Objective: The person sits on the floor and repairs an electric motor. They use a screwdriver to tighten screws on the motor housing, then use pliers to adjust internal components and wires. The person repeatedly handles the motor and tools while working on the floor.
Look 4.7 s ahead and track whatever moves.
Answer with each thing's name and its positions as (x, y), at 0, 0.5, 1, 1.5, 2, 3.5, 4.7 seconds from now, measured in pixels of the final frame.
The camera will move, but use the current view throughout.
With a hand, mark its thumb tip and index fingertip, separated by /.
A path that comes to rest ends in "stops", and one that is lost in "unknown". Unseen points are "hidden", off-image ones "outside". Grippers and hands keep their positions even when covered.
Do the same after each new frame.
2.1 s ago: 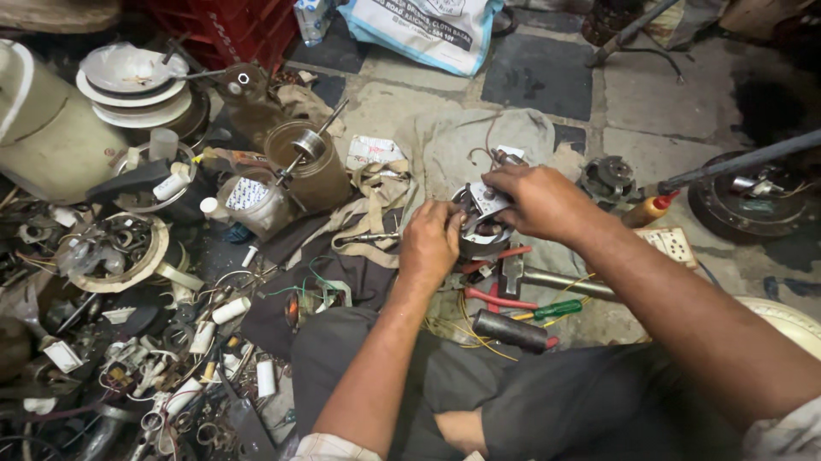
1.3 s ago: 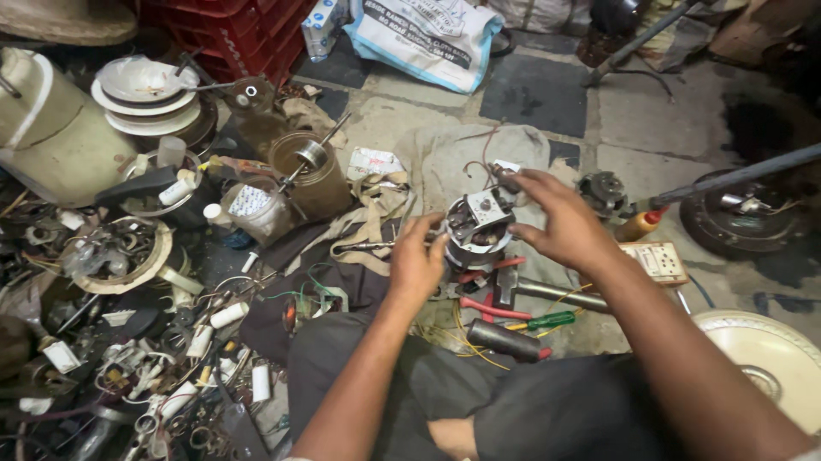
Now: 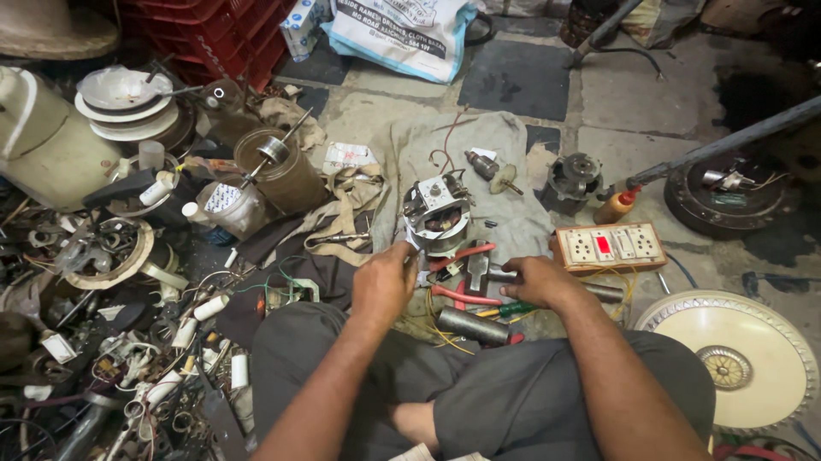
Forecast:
yellow wire with black plug: (446, 339) (446, 339) (436, 324) (421, 322) (414, 327) (435, 326) (446, 335)
short grey metal cylinder: (473, 327) (473, 327) (473, 327) (473, 327) (473, 327) (460, 320) (448, 307)
left hand: (415, 261)/(410, 254) (356, 265)/(357, 240) (390, 244)/(383, 246) (386, 240)/(394, 241) (386, 237)/(396, 246) (407, 291)/(408, 288) (411, 297)/(413, 289)
right hand: (504, 293)/(506, 270) (507, 294)/(509, 270) (504, 292)/(508, 272) (507, 294)/(509, 274) (475, 246)/(484, 203) (459, 359)/(468, 341) (463, 298)/(461, 288)

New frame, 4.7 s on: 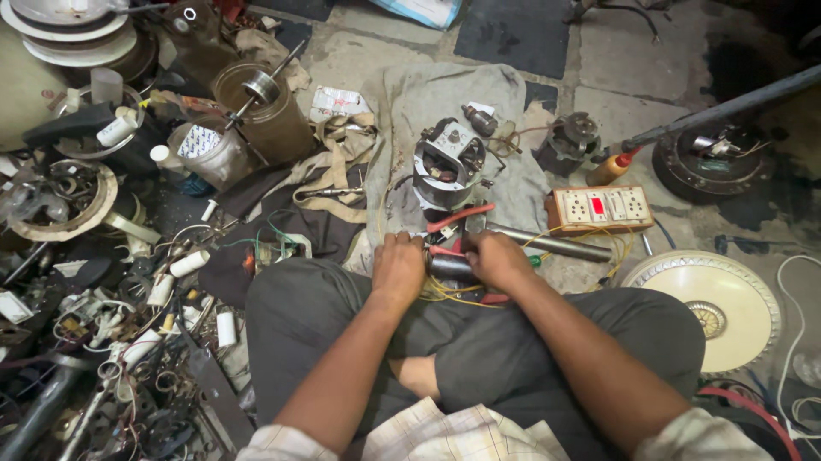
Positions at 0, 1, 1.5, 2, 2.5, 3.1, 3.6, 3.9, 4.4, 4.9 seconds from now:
red-handled pliers: (444, 237) (534, 242) (519, 200) (509, 205) stops
yellow wire with black plug: (449, 295) (444, 296) (438, 295) (391, 278) (451, 247) (423, 308) (406, 319) (403, 315) (403, 307) (407, 305)
left hand: (414, 257)/(416, 249) (372, 244)/(361, 216) (363, 262)/(362, 261) (384, 256)/(372, 254) (373, 235)/(365, 234) (394, 257)/(384, 224) (330, 242)/(335, 241) (325, 240)/(328, 236) (329, 234)/(325, 233) (331, 234)/(328, 230)
right hand: (469, 258)/(465, 247) (526, 253)/(532, 234) (515, 208)/(532, 203) (409, 287)/(401, 274) (485, 276)/(480, 284) (460, 302)/(458, 314) (430, 250)/(443, 231) (446, 251)/(444, 234) (601, 195)/(600, 187) (596, 205)/(587, 201)

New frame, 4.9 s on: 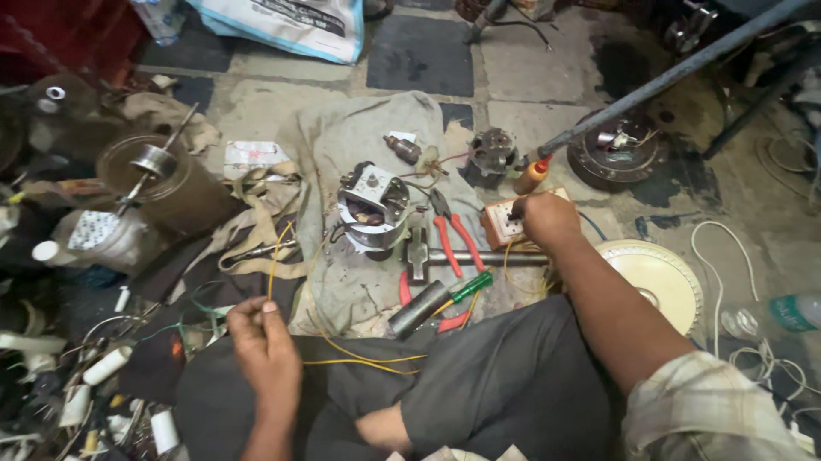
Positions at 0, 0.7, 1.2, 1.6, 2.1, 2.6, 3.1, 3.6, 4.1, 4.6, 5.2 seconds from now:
yellow wire with black plug: (366, 360) (374, 367) (426, 362) stops
left hand: (267, 307)/(263, 304) (430, 345)/(416, 336) (348, 347)/(341, 342) (353, 342)/(345, 340) stops
right hand: (527, 217)/(518, 215) (455, 298)/(439, 304) (473, 235)/(467, 241) (472, 234)/(480, 225) (470, 233)/(472, 232) (461, 226)/(458, 228) (462, 221)/(457, 223) (466, 225)/(467, 229) (485, 228)/(489, 226) (478, 228)/(479, 227) (474, 225)/(473, 229)

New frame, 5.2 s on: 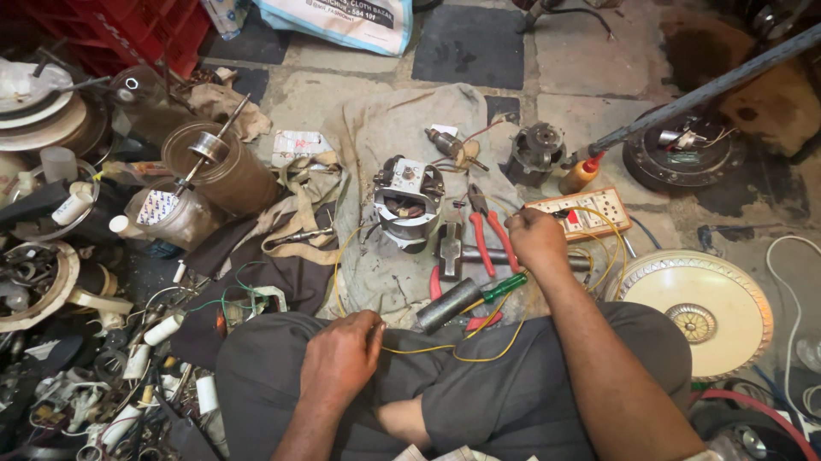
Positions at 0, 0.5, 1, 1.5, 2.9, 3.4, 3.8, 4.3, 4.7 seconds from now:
yellow wire with black plug: (452, 347) (453, 348) (452, 348) (451, 348) (453, 376) (409, 347) (409, 346) (412, 349) (405, 343)
left hand: (382, 327)/(374, 325) (382, 328)/(376, 325) (381, 329)/(374, 327) (379, 330)/(372, 325) (446, 350)/(444, 333) (293, 299)/(299, 298) (294, 293)/(298, 288) (298, 293)/(301, 285) (306, 284)/(314, 275)
right hand: (514, 217)/(512, 220) (514, 206)/(509, 208) (505, 204)/(501, 205) (521, 203)/(523, 207) (447, 320)/(443, 317) (561, 224)/(557, 205) (561, 209)/(567, 195) (444, 266)/(453, 216) (404, 235)/(424, 187)

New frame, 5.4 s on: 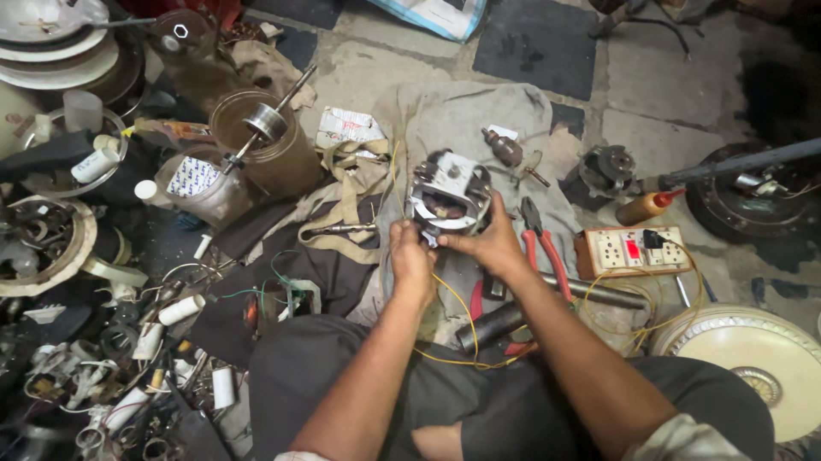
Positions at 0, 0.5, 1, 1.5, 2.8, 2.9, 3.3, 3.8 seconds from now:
steel hammer: (526, 284) (526, 284) (527, 273) (520, 282) (516, 309) stops
right hand: (442, 241)/(473, 189) (443, 246)/(478, 193) (488, 297)/(507, 265) (477, 305)/(497, 252) (454, 246)/(478, 182) (457, 245)/(477, 179) (455, 246)/(486, 187) (457, 243)/(497, 183)

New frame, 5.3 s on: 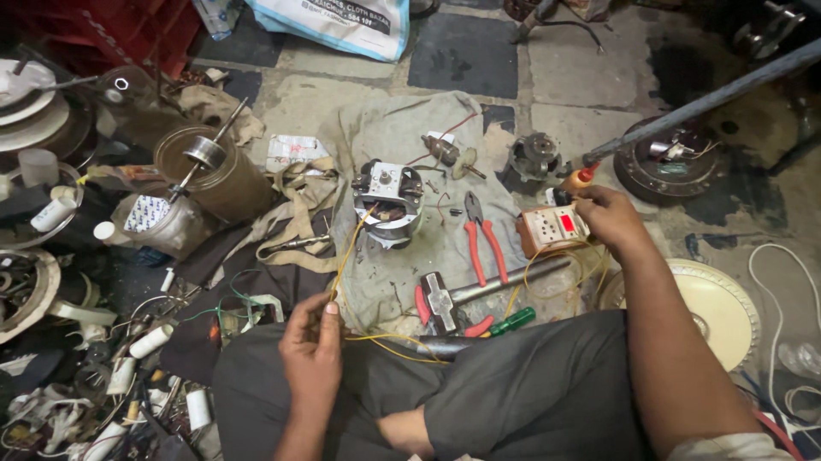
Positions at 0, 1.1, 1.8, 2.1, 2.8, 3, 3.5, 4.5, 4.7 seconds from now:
yellow wire with black plug: (391, 343) (390, 341) (390, 344) (455, 351) stops
left hand: (333, 308)/(332, 298) (336, 307)/(335, 296) (462, 288)/(458, 283) (426, 343)/(431, 332) (411, 337)/(413, 327) stops
right hand: (575, 205)/(573, 193) (577, 233)/(553, 223) (473, 264)/(456, 258) (498, 211)/(499, 211) (504, 218)/(510, 218) (502, 218)/(508, 217) (500, 217)/(506, 216) (496, 214)/(501, 212) (496, 212)/(500, 211)

